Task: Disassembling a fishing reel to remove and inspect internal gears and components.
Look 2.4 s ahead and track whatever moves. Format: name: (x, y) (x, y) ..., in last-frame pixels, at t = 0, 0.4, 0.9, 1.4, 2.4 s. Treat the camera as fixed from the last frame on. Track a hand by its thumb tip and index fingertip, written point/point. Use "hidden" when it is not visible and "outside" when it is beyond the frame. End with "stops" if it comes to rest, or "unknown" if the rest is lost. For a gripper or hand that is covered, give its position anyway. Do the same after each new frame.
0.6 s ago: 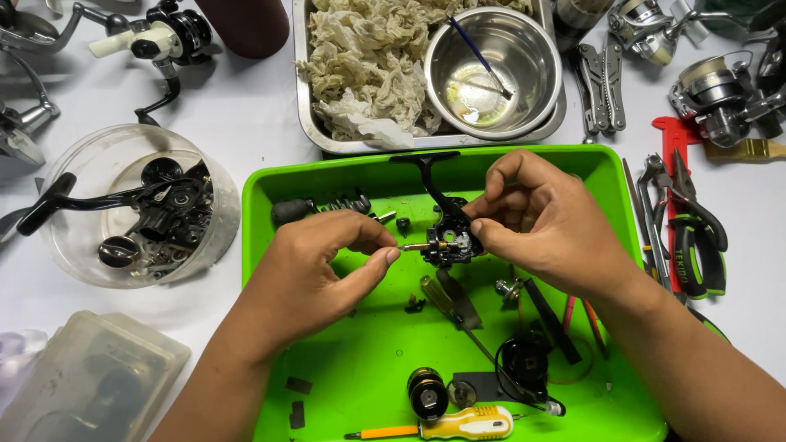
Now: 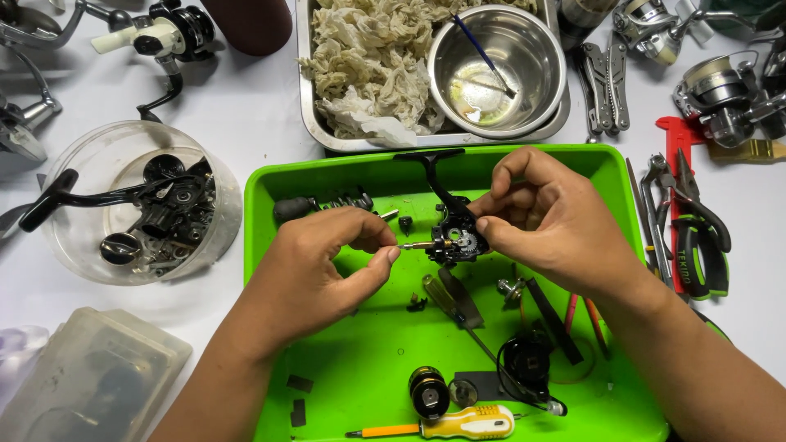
left hand: (392, 253)/(387, 252) (389, 255)/(384, 255) (393, 254)/(388, 254) (390, 251)/(387, 254) (444, 291)/(439, 207)
right hand: (479, 224)/(498, 198) (477, 227)/(496, 199) (478, 225)/(497, 198) (474, 227)/(493, 203) (594, 185)/(591, 157)

